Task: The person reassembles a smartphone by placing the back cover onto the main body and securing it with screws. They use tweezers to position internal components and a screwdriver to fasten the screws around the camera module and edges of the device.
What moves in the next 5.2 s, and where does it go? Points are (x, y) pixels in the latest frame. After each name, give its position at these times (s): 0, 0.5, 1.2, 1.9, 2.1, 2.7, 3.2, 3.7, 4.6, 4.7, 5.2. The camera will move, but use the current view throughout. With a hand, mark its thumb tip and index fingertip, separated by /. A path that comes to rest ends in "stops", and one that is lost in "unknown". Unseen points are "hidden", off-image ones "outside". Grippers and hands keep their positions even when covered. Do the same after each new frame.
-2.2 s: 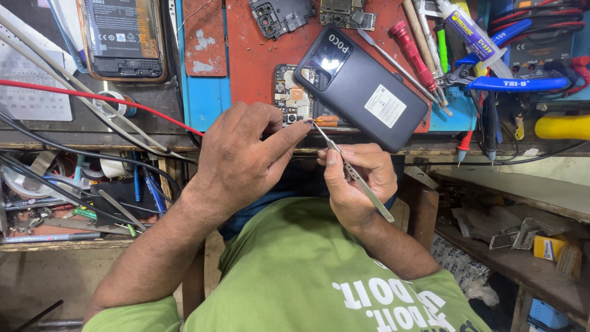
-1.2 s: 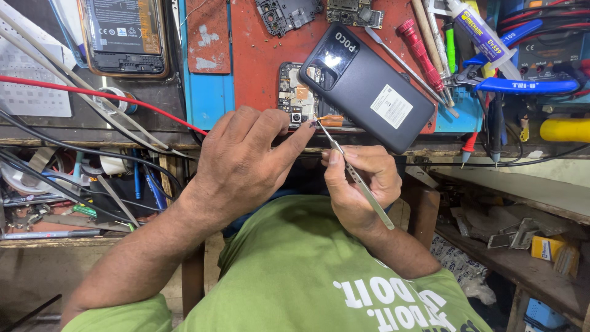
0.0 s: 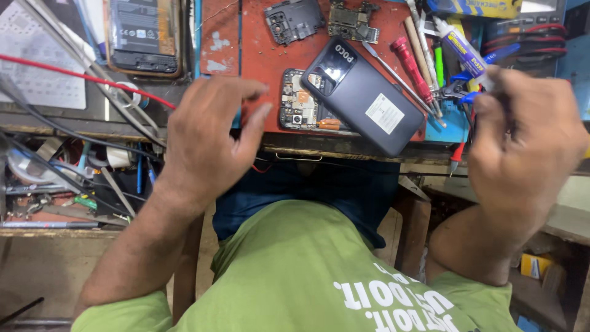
small black motherboard and camera cover: (294, 21) (305, 14) (289, 12) (293, 126) (293, 145) (298, 162) (337, 53) (307, 118) (304, 99) (303, 98) (296, 99)
dark POCO back cover: (363, 96) (363, 96) (373, 88) (349, 93) stops
left hand: (265, 108)/(259, 91) (310, 38)/(293, 7) (298, 16)/(286, 3) (280, 147)/(285, 150) (298, 181)/(309, 176) (288, 180)/(275, 152) (271, 106)/(263, 78) (337, 16)/(339, 28) outside outside/(352, 21) (263, 95)/(264, 74)
right hand: (483, 107)/(506, 81) (384, 131)/(409, 87) (362, 139)/(399, 90) (305, 178)/(327, 110) (314, 165)/(316, 136) (294, 195)/(302, 154) (345, 89)/(340, 34) (308, 153)/(317, 112) (302, 134)/(301, 95) (302, 135)/(297, 102) (302, 138)/(291, 105)

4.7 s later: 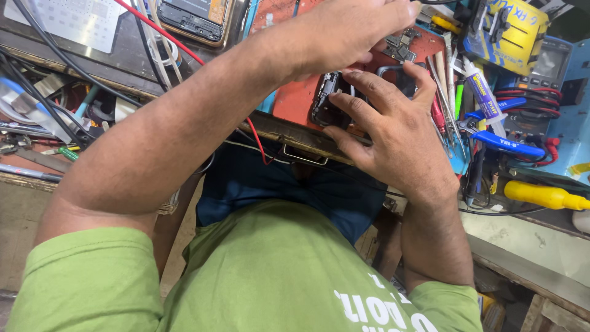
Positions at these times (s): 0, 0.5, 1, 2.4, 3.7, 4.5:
small black motherboard and camera cover: (336, 100) (332, 99) (335, 98) (328, 107) (324, 110) (323, 107)
dark POCO back cover: (396, 81) (396, 81) (396, 81) (383, 136) (398, 146) (398, 146)
opened smartphone body: (346, 109) (346, 109) (346, 109) (356, 111) stops
left hand: (403, 15)/(397, 40) (310, 87)/(317, 67) (318, 123)/(327, 45) (332, 93)/(330, 50) (322, 82)/(332, 54) (332, 77)/(347, 32)
right hand: (329, 134)/(333, 101) (328, 137)/(327, 103) (334, 129)/(325, 101) (333, 145)/(354, 61) (340, 87)/(342, 72) (337, 81)/(338, 68)

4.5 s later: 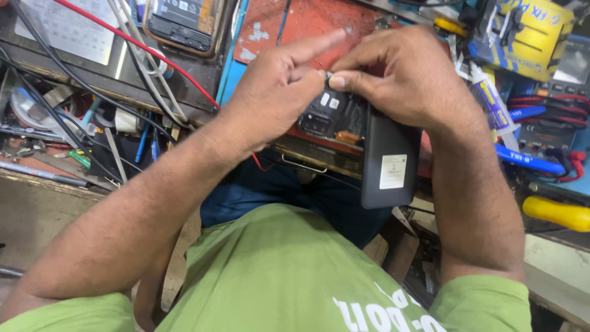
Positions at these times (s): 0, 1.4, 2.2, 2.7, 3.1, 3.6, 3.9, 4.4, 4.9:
small black motherboard and camera cover: (323, 109) (318, 97) (322, 113) stops
dark POCO back cover: (391, 148) (387, 149) (398, 111) (387, 129) stops
red precision screwdriver: (434, 108) (434, 108) (432, 98) (431, 93) (416, 77) (419, 65) (490, 56) (399, 18) (380, 31)
left hand: (327, 79)/(344, 34) (330, 105)/(332, 59) (322, 146)/(337, 75) (323, 148)/(336, 74) (348, 164)/(350, 87) (317, 155)/(316, 51) (316, 151)/(315, 78) (315, 152)/(315, 101) (316, 153)/(319, 109)
right hand: (334, 83)/(335, 70) (355, 169)/(398, 145) (373, 154)/(400, 100) (434, 106)/(449, 101) (414, 85)/(428, 77) (425, 72)/(436, 64) (485, 51)/(510, 46) (376, 44)/outside (373, 53)/outside

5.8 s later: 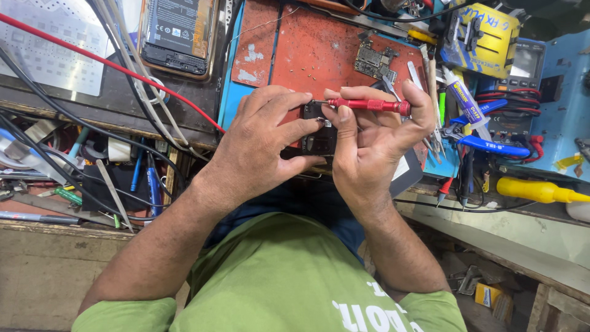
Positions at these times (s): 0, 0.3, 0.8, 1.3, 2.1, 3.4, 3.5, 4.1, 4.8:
red precision screwdriver: (367, 105) (365, 106) (363, 107) (342, 84) (347, 78) (353, 58) (354, 56) (407, 86) (392, 155)
right hand: (343, 108)/(397, 88) (342, 110)/(397, 91) (339, 109)/(390, 91) (331, 87)/(346, 48) (342, 81)/(353, 36) (335, 76)/(365, 29) (339, 68)/(369, 22) (376, 96)/(451, 58) (370, 153)/(430, 144)

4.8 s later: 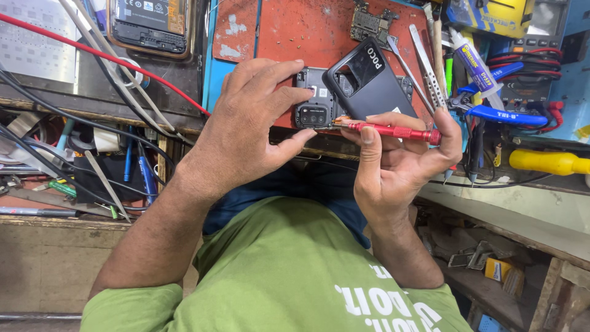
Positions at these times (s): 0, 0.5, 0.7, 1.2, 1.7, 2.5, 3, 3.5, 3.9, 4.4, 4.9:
red precision screwdriver: (392, 132) (390, 133) (389, 135) (386, 140) (368, 140) (368, 119) (362, 119) (358, 122) (346, 125) (361, 7) (344, 5)
right hand: (369, 131)/(434, 117) (367, 132)/(426, 121) (367, 133)/(424, 124) (363, 136)/(417, 129) (351, 140)/(395, 125) (358, 128)/(386, 90) (349, 124)/(374, 89) (337, 130)/(373, 97) (330, 134)/(358, 100) (341, 25)/outside (327, 22)/outside

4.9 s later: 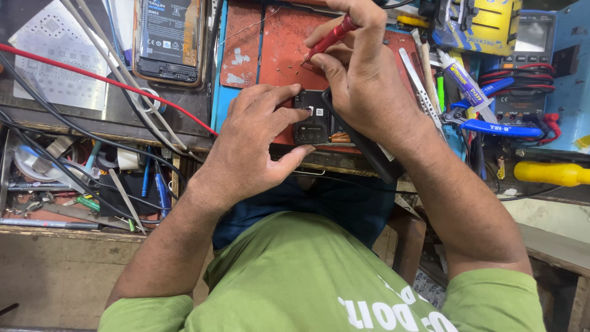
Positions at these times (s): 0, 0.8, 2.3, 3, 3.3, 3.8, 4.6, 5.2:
red precision screwdriver: (332, 38) (381, 139) (361, 129) (334, 110) (338, 111) (338, 109) (324, 48) (362, 141)
right hand: (320, 52)/(340, 9) (353, 137)/(410, 126) (332, 129)/(375, 108) (322, 114)/(334, 72) (324, 118)/(341, 74) (325, 118)/(339, 73) (315, 61)/(332, 21) (346, 144)/(391, 122)

